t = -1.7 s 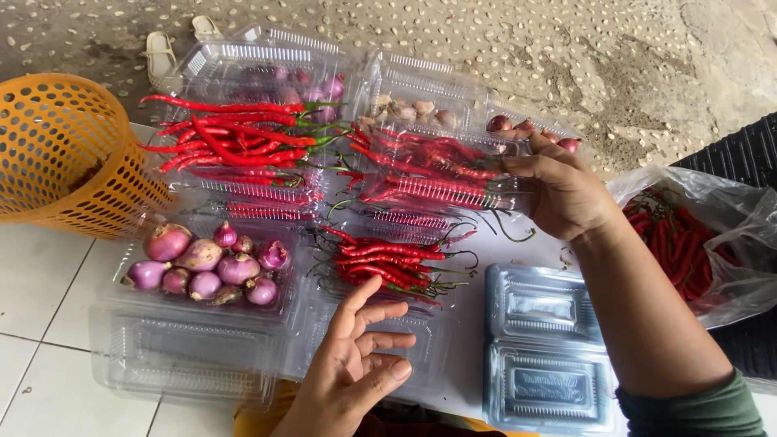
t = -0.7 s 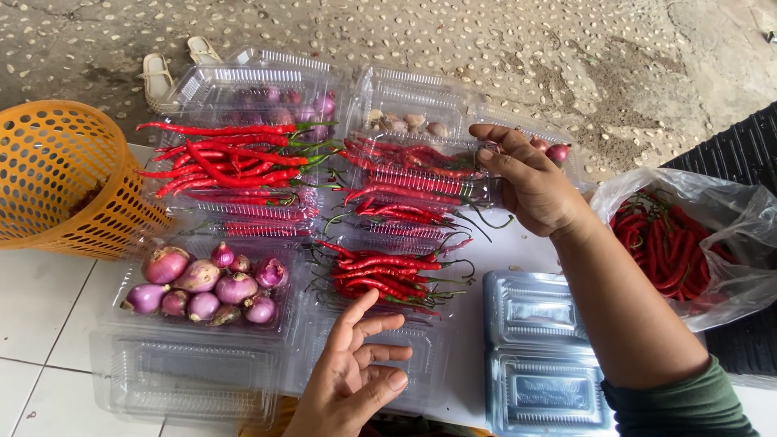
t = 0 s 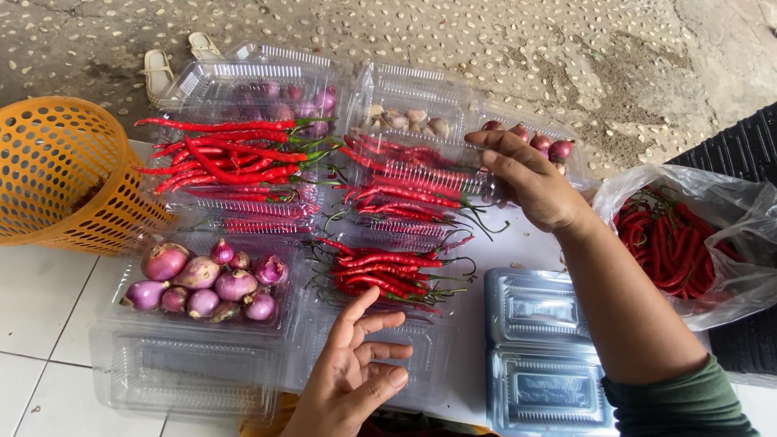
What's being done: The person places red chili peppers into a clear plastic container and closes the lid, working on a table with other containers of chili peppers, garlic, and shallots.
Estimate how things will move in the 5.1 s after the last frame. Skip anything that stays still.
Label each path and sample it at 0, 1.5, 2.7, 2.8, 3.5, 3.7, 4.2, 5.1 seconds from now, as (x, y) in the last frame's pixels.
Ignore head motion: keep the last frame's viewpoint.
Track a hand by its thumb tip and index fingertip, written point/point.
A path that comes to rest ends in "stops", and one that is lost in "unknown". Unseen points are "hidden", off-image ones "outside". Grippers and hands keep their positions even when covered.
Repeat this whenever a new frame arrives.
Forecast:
left hand: (401, 380)/(377, 294) (401, 376)/(377, 290) (409, 367)/(389, 288) (414, 366)/(395, 291) (463, 370)/(466, 361) (503, 384)/(501, 381) (500, 398)/(515, 352) (487, 374)/(504, 345)
right hand: (492, 158)/(471, 142) (479, 168)/(509, 97) (502, 182)/(515, 128) (510, 209)/(512, 164) (530, 324)/(527, 303) (530, 332)/(527, 325) (532, 327)/(528, 314) (655, 250)/(655, 236)

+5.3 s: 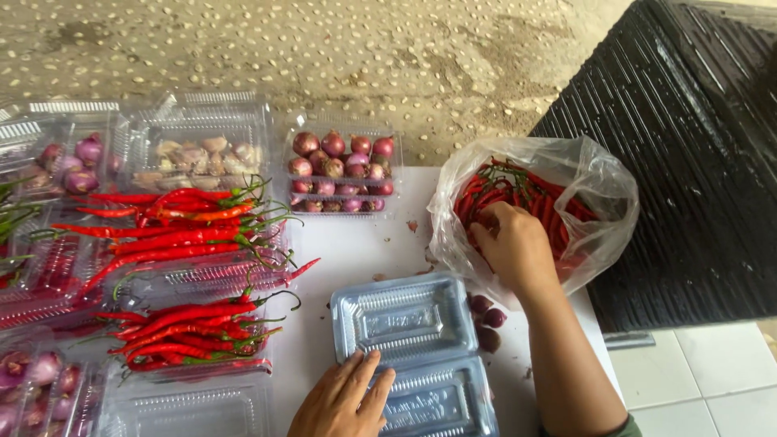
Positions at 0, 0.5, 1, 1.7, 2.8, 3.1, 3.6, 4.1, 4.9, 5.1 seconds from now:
red chili pepper: hidden hidden hidden (504, 206) (405, 321) stops
red chili pepper: hidden hidden hidden hidden hidden hidden (518, 207) (393, 303) (408, 311) (408, 311)
left hand: (379, 414)/(388, 373) (372, 413)/(380, 378) (374, 408)/(377, 378) (378, 419)/(376, 375) (411, 396)/(371, 338) (415, 396)/(374, 338) (413, 398)/(376, 339) (415, 399)/(381, 333) (424, 399)/(386, 326) (423, 398)/(387, 325)
right hand: (478, 231)/(487, 216) (490, 231)/(494, 219) (492, 211)/(490, 221) (506, 222)/(504, 220) (431, 293)/(431, 292) (524, 238)/(531, 227) (524, 223)/(536, 201) (413, 311)/(405, 302) (489, 231)/(487, 218) (519, 250)/(520, 234)

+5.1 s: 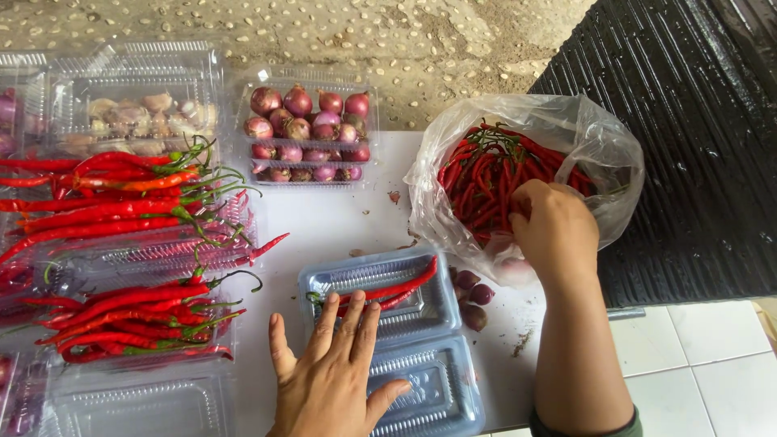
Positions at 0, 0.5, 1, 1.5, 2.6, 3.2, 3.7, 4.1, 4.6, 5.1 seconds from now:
red chili pepper: hidden (512, 163) (384, 275) (360, 289) (370, 278) stops
red chili pepper: hidden hidden hidden hidden (503, 183) (471, 228) (411, 315) (389, 309) (407, 316) (407, 316)
left hand: (411, 384)/(370, 306) (410, 386)/(371, 308) (409, 386)/(372, 310) (412, 387)/(372, 321) (414, 389)/(371, 310) (413, 390)/(373, 309) (408, 379)/(366, 336) (405, 373)/(370, 312) (411, 380)/(371, 309) (414, 385)/(375, 309)
right hand: (521, 221)/(523, 202) (528, 187)/(533, 175) (421, 288)/(412, 276) (391, 295)/(383, 291) (521, 205)/(535, 170) (506, 287)/(486, 210) (469, 321)/(436, 313) (431, 315)/(413, 308) (493, 217)/(485, 200) (505, 224)/(497, 207)

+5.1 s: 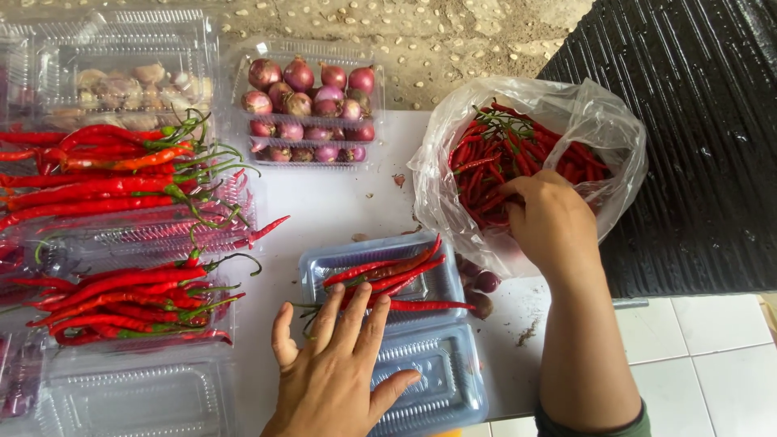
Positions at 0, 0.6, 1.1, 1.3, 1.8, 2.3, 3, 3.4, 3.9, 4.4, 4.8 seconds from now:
red chili pepper: hidden (488, 195) (585, 149) (599, 145) (402, 279) (389, 283) (396, 277) (396, 277) (396, 277) hidden hidden
red chili pepper: hidden hidden hidden hidden hidden hidden hidden (522, 185) (496, 215) (380, 273) (379, 268)
left hand: (418, 375)/(379, 296) (423, 384)/(396, 304) (422, 384)/(395, 304) (423, 384)/(395, 303) (429, 387)/(384, 320) (428, 383)/(383, 308) (427, 381)/(389, 302) (430, 387)/(393, 302) (434, 389)/(408, 305) (429, 385)/(400, 308) (429, 382)/(407, 316)
right hand: (516, 211)/(507, 193) (501, 203)/(497, 185) (599, 145)/(612, 121) (618, 145)/(640, 130) (443, 288)/(445, 278) (421, 314)/(423, 297) (517, 185)/(516, 165) (525, 205)/(533, 176) (502, 242)/(517, 215) (404, 283)/(405, 277) (417, 277)/(408, 261)

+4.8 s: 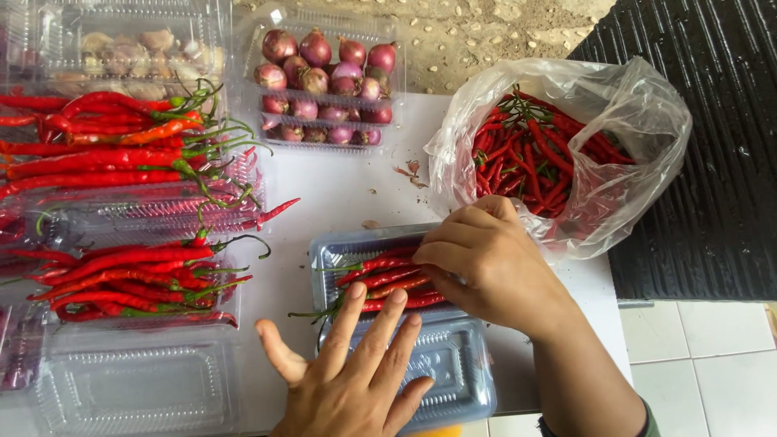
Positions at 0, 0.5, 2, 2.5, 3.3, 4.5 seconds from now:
red chili pepper: hidden hidden hidden hidden (547, 133) (378, 249)
left hand: (438, 380)/(418, 313) (432, 376)/(395, 294) (432, 372)/(387, 277) (421, 355)/(365, 262) (422, 363)/(375, 273) (414, 348)/(368, 261)
right hand: (430, 272)/(421, 256) (451, 213)/(453, 211) (480, 235)/(478, 218) (425, 285)/(428, 279) (568, 154)/(563, 150) (404, 261)/(398, 242)

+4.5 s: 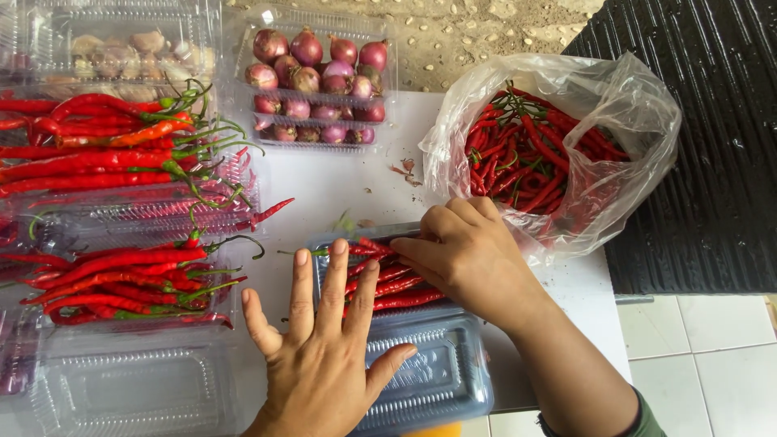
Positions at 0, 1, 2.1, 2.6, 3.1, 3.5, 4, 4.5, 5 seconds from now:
red chili pepper: hidden hidden hidden hidden hidden (499, 160) (538, 151) (462, 277) (389, 285)
left hand: (416, 346)/(369, 260) (420, 357)/(369, 268) (424, 358)/(378, 270) (421, 360)/(378, 271) (421, 361)/(376, 272) (423, 363)/(379, 273) (420, 365)/(377, 276) (423, 365)/(368, 271) (416, 356)/(359, 268)
right hand: (405, 260)/(399, 241) (527, 175)/(519, 157) (556, 173)/(546, 158) (506, 182)/(496, 160) (509, 184)/(505, 165) (530, 180)/(531, 162) (547, 188)/(552, 172) (482, 278)/(461, 270) (416, 279)/(400, 254)

